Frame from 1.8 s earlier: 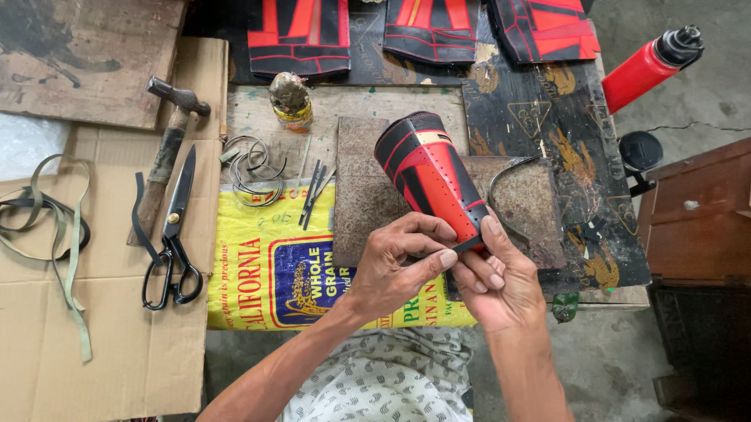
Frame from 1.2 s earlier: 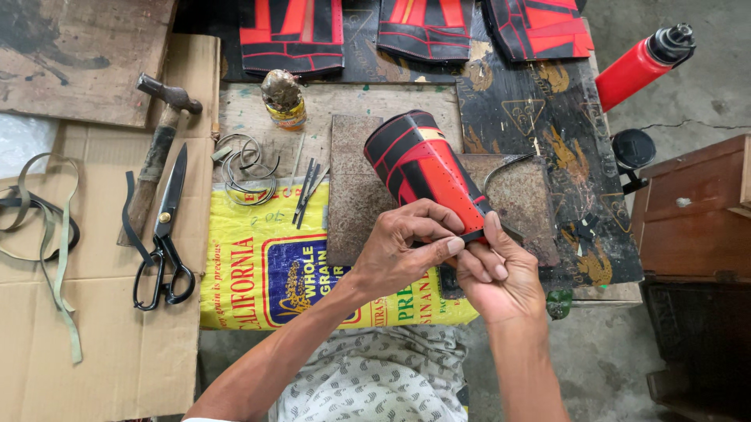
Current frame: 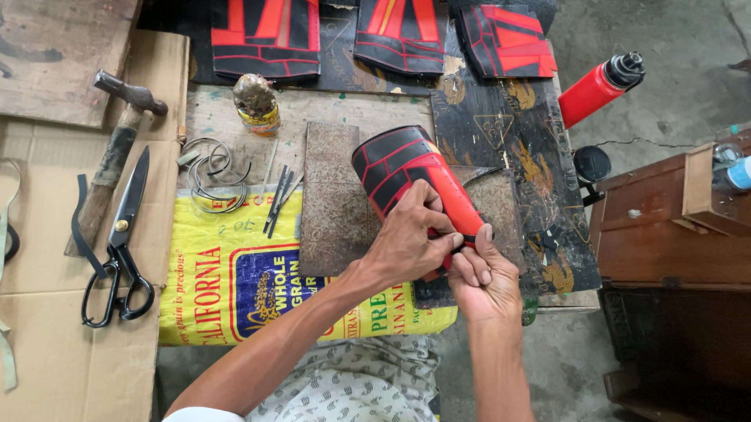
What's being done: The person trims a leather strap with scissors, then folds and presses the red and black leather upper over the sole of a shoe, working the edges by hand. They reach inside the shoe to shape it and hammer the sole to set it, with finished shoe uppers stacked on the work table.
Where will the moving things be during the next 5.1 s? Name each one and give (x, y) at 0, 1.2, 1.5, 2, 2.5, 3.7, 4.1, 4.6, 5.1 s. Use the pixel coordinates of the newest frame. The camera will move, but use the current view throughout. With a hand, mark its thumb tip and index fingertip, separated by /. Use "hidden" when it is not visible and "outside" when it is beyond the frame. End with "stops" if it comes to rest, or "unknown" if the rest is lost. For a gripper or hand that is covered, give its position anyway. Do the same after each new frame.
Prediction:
red and black leather upper: (413, 188) (384, 188) (381, 199) (372, 199) (359, 199) (354, 198) (359, 199) (376, 204) (396, 208)
black-handled scissors: (121, 234) (122, 232) (122, 242) (305, 317) (310, 313) (321, 321) (189, 275) (200, 272) (204, 257)
short black leather strip: (458, 238) (421, 224) (414, 243) (396, 247) (384, 247) (373, 246) (253, 209) stops
left hand: (456, 242)/(451, 231) (138, 299)/(107, 283) (124, 292)/(127, 285) (256, 389)/(263, 342) (266, 377)/(270, 338) (286, 391)/(291, 364) (198, 337)/(181, 326) (205, 326)/(185, 325) (181, 312)/(174, 310)
right hand: (492, 227)/(477, 228) (466, 225)/(448, 230) (450, 242)/(432, 238) (430, 253)/(397, 248) (421, 256)/(379, 250) (411, 259)/(372, 253) (423, 257)/(396, 265) (423, 258)/(432, 220) (447, 248)/(475, 200)

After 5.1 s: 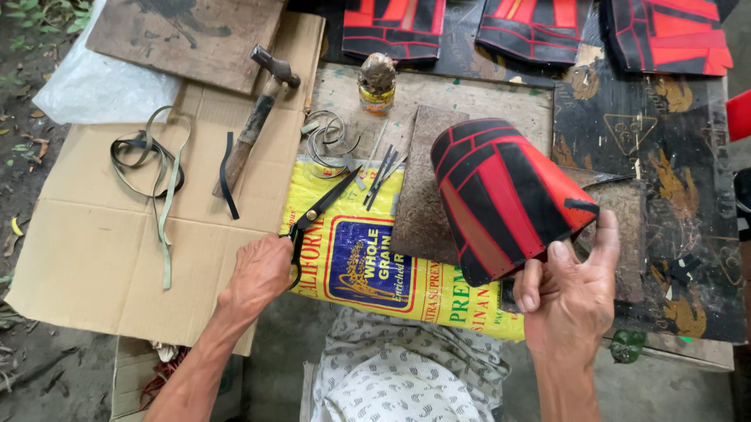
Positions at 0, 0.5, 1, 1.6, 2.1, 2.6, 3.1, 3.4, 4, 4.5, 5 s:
red and black leather upper: (505, 199) (495, 185) (500, 171) (471, 218) (468, 219) (469, 217) (472, 209) (472, 206) (477, 196) stops
left hand: (283, 261)/(278, 259) (480, 270)/(476, 200) (501, 216)/(488, 124) (483, 165)/(501, 129) (486, 165)/(507, 132) (491, 166)/(511, 136) (496, 153)/(514, 124) (495, 155)/(513, 122) (498, 148)/(520, 103) (496, 154)/(516, 106) (491, 164)/(515, 108)
right hand: (559, 250)/(601, 205) (523, 260)/(596, 178) (580, 171)/(589, 117) (515, 178)/(516, 126) (516, 171)/(511, 135) (514, 170)/(508, 140) (516, 161)/(510, 125) (515, 170)/(506, 129) (512, 154)/(527, 91) (500, 181)/(523, 92) (508, 170)/(519, 103)

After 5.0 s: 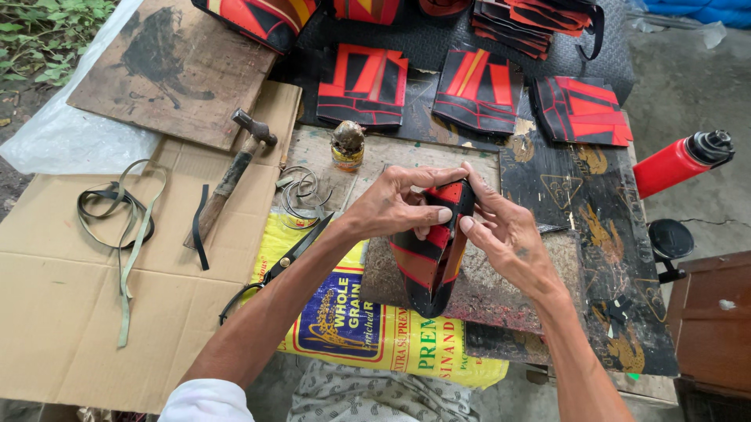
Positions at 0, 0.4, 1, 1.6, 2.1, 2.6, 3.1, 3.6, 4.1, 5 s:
left hand: (447, 218)/(464, 172) (452, 211)/(468, 164) (446, 216)/(457, 184) (448, 219)/(458, 183) (442, 230)/(457, 184) (445, 230)/(446, 187) (443, 231)/(445, 189) (444, 231)/(446, 190) (447, 230)/(445, 197) (443, 243)/(443, 216)
right hand: (462, 224)/(467, 168) (462, 217)/(472, 161) (463, 220)/(463, 170) (459, 219)/(465, 171) (458, 228)/(465, 173) (466, 226)/(454, 214) (462, 230)/(454, 214) (462, 231)/(454, 213) (459, 231)/(455, 218) (460, 238)/(452, 221)

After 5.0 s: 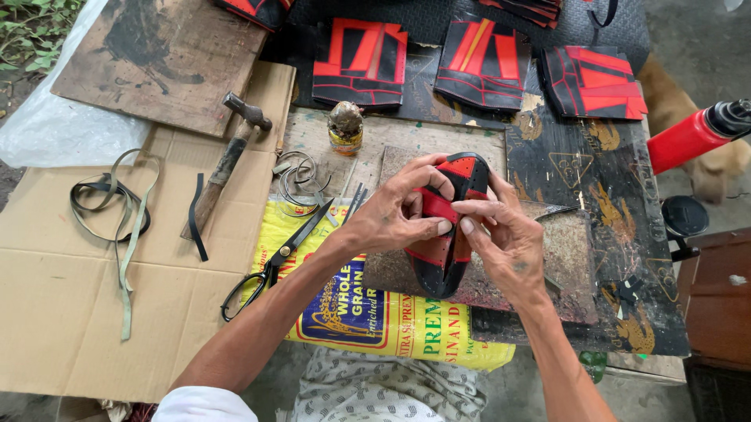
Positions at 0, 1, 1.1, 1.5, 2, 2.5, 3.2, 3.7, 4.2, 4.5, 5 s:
red and black leather upper: (447, 227) (449, 222) (450, 219) (448, 218) (448, 217) (445, 214) (448, 198) (450, 211) (448, 214) (449, 216) (449, 221)
left hand: (448, 228)/(446, 200) (446, 228)/(448, 202) (441, 238)/(444, 211) (436, 261)/(441, 216) (439, 261)/(443, 213) (439, 261)/(444, 214) (443, 228)/(448, 177) (444, 243)/(446, 199) (444, 248)/(446, 202) (445, 253)/(446, 208) (449, 242)/(446, 214)
right hand: (465, 223)/(457, 205) (467, 224)/(466, 206) (468, 227)/(460, 207) (457, 265)/(456, 208) (454, 270)/(456, 209) (449, 267)/(453, 208) (466, 225)/(459, 181) (460, 239)/(456, 199) (456, 247)/(455, 198) (458, 255)/(469, 192) (460, 242)/(482, 179)

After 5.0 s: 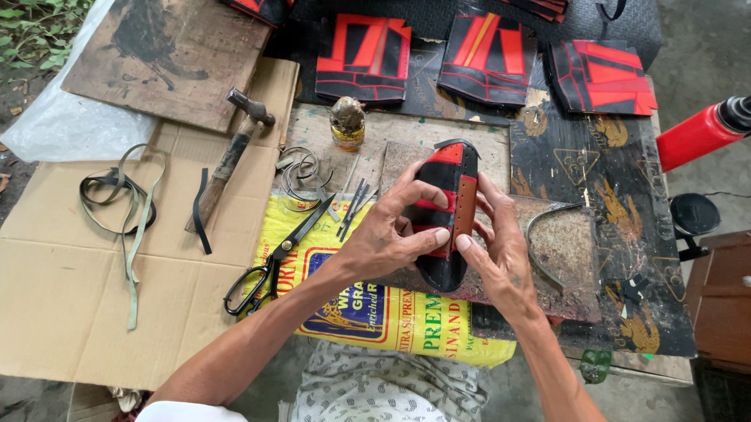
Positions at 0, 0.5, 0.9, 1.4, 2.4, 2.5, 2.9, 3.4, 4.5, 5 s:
red and black leather upper: (447, 216) (446, 220) (445, 218) (446, 223) (437, 225) (436, 223) (440, 218) (443, 210) (465, 161) (453, 168)
long black strap with pale green back: (138, 234) (138, 234) (138, 234) (138, 234) (138, 234) (138, 234) (138, 234) (138, 234) (138, 234) (138, 207)
left hand: (447, 236)/(444, 209) (442, 239)/(436, 211) (439, 232)/(427, 202) (443, 220)/(426, 185) (440, 196)/(425, 133) (448, 188)/(442, 130) (455, 195)/(445, 137) (462, 193)/(450, 136) (481, 115)/(444, 80) (123, 205)/(125, 205)
right hand: (458, 237)/(481, 174) (454, 243)/(481, 180) (450, 248)/(476, 182) (454, 213)/(469, 163) (450, 209)/(481, 152) (449, 210)/(475, 154) (455, 208)/(463, 149) (444, 237)/(477, 149) (462, 226)/(492, 190) (294, 227)/(283, 218)

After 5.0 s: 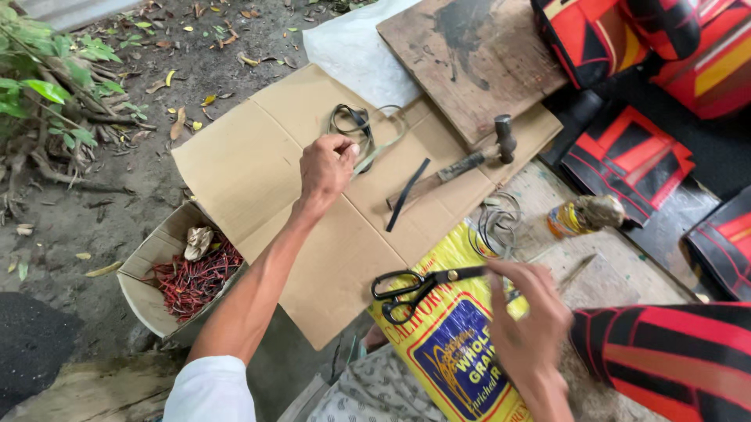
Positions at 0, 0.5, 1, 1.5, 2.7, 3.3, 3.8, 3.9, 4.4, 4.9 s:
red and black leather upper: (669, 358) (669, 358) (669, 358) (669, 358) (669, 358) (669, 358) (669, 358) (669, 358) (606, 304) (590, 303)
long black strap with pale green back: (366, 155) (378, 149) (464, 122) hidden outside (529, 355) (630, 399) (622, 375) (565, 357) (514, 333)
dark looped leather strap: (350, 123) (350, 123) (372, 146) (426, 143) (452, 149) stops
left hand: (359, 147)/(357, 145) (372, 140)/(365, 148) (385, 106)/(386, 101) (430, 110)/(423, 89) (540, 377)/(529, 373) (571, 266)/(539, 275) (715, 376)/outside (740, 356)/(747, 301) outside/(733, 304) (580, 233)/(597, 234)
right hand: (497, 281)/(497, 267) (385, 151)/(379, 147) (567, 181)/(583, 159) (651, 408)/(658, 383) outside outside outside/(633, 413) (595, 406)/(638, 393) (578, 372)/(631, 374) outside

